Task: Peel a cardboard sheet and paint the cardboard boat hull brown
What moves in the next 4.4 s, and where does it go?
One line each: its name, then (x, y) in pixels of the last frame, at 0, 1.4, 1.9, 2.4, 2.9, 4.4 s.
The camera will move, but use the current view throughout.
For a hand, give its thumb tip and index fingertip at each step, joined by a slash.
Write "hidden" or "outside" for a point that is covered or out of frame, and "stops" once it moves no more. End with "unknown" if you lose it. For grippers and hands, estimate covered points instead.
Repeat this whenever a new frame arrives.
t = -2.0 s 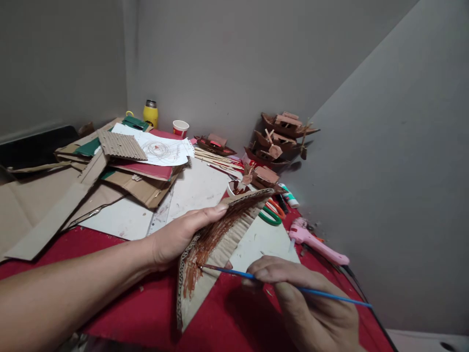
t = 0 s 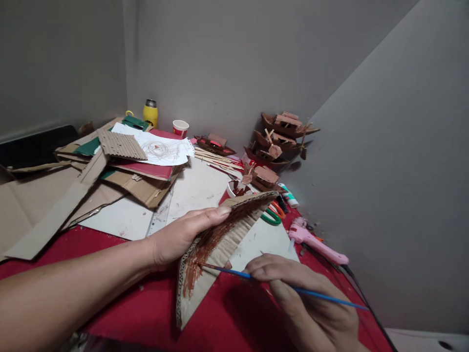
cardboard boat hull: (210, 250) (211, 254) (210, 254) (209, 253) (208, 250) (200, 219)
blue paintbrush: (283, 286) (290, 283) (294, 282) (294, 283) (281, 281) (298, 200)
left hand: (231, 212)/(253, 214) (235, 216)/(257, 222) (235, 218)/(256, 220) (232, 215)/(256, 220) (224, 205)/(246, 207) (202, 187)/(224, 211)
right hand: (272, 281)/(260, 277) (271, 278)/(267, 271) (273, 278)/(266, 269) (276, 278)/(268, 270) (273, 282)/(261, 272) (300, 200)/(286, 197)

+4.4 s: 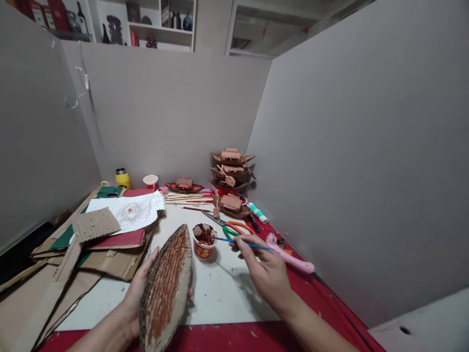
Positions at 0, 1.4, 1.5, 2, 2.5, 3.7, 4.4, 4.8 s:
cardboard boat hull: (168, 286) (177, 297) (177, 299) (179, 298) (179, 300) (183, 307) stops
blue paintbrush: (240, 242) (245, 254) (245, 255) (250, 261) (232, 281) (237, 282) (240, 277) (235, 281)
left hand: (167, 253)/(188, 270) (175, 261)/(201, 281) (176, 263)/(202, 285) (177, 266)/(199, 285) (177, 267)/(199, 287) (184, 274)/(196, 273) (183, 273)/(194, 270) (179, 270)/(194, 274)
right hand: (239, 243)/(233, 241) (243, 255)/(237, 256) (242, 255)/(237, 253) (245, 263)/(240, 257) (233, 284)/(224, 282) (233, 285)/(225, 289) (233, 281)/(227, 285) (233, 286)/(225, 287)

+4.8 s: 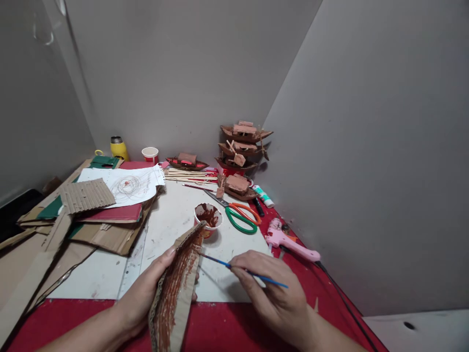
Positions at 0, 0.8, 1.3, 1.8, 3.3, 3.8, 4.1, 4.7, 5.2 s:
blue paintbrush: (240, 269) (250, 265) (239, 272) (249, 259) (255, 257) (252, 244) (247, 251) (255, 245) (255, 245)
left hand: (177, 251)/(192, 253) (173, 245)/(191, 254) (171, 244)/(198, 269) (172, 246)/(198, 275) (174, 245)/(197, 265) (175, 247)/(199, 278) (175, 248)/(199, 280) (176, 248)/(199, 275) (176, 247)/(200, 274)
right hand: (237, 273)/(230, 275) (245, 269)/(238, 266) (239, 272)/(227, 264) (245, 264)/(236, 254) (252, 260)/(249, 253) (251, 249)/(250, 243) (245, 256)/(242, 250) (252, 251)/(250, 244) (253, 251)/(251, 245)

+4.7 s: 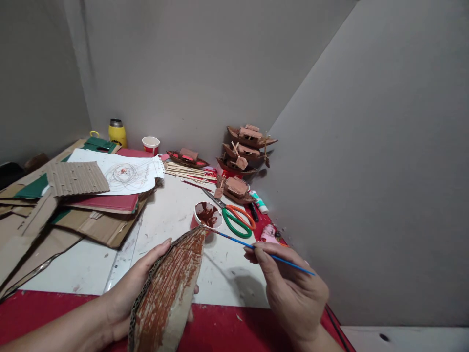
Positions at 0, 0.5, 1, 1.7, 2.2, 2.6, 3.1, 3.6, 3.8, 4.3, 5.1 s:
blue paintbrush: (258, 249) (257, 249) (258, 255) (258, 260) (254, 270) (249, 275) (239, 279) (242, 276) (252, 258) (261, 233) (230, 214)
left hand: (173, 245)/(195, 275) (173, 244)/(196, 275) (175, 245)/(196, 266) (181, 249)/(199, 266) (180, 249)/(200, 270) (175, 245)/(197, 282) (173, 246)/(195, 291) (173, 247)/(197, 289) (173, 247)/(197, 288) (171, 242)/(194, 268) (165, 237)/(189, 270)
right hand: (253, 255)/(254, 248) (254, 255)/(253, 249) (253, 260)/(254, 254) (254, 264)/(250, 263) (250, 269)/(245, 269) (245, 278)/(244, 270) (238, 281)/(236, 274) (242, 278)/(240, 270) (250, 266)/(250, 256) (262, 235)/(258, 230) (234, 212)/(232, 215)

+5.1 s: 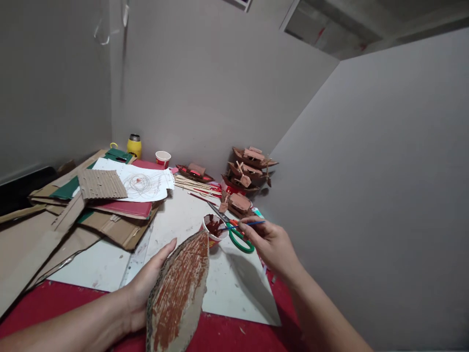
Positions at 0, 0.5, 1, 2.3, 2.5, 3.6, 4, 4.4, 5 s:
cardboard boat hull: (178, 290) (177, 295) (180, 296) (182, 302) (180, 302) (180, 300) stops
blue paintbrush: (238, 226) (260, 250) (255, 251) (244, 261) (254, 253) (246, 274) (252, 239) (230, 229) (263, 247)
left hand: (180, 241)/(200, 273) (181, 245)/(203, 278) (186, 250)/(204, 277) (190, 258)/(206, 276) (188, 257)/(203, 277) (188, 254)/(202, 273) (188, 252)/(202, 272) (185, 246)/(201, 264) (186, 251)/(202, 273)
right hand: (241, 224)/(239, 227) (266, 246)/(262, 247) (258, 250)/(256, 250) (248, 259)/(245, 258) (257, 252)/(255, 250) (250, 276)/(246, 271) (254, 241)/(249, 238) (229, 228)/(225, 232) (269, 249)/(265, 246)

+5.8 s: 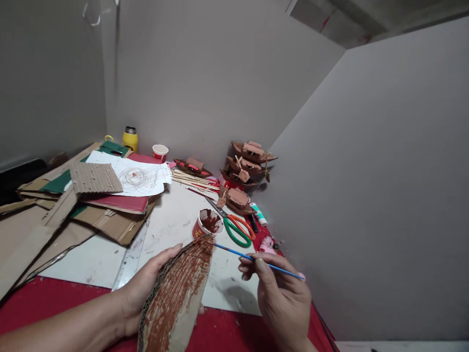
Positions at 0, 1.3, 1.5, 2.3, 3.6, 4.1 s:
blue paintbrush: (255, 260) (253, 268) (267, 259) (265, 264) (267, 266) (272, 266)
left hand: (182, 247)/(205, 286) (183, 248)/(202, 275) (182, 247)/(201, 275) (183, 248)/(199, 270) stops
right hand: (255, 261)/(253, 257) (253, 272)/(249, 265) (266, 262)/(264, 257) (268, 265)/(264, 262) (266, 269)/(265, 263) (272, 271)/(270, 263)

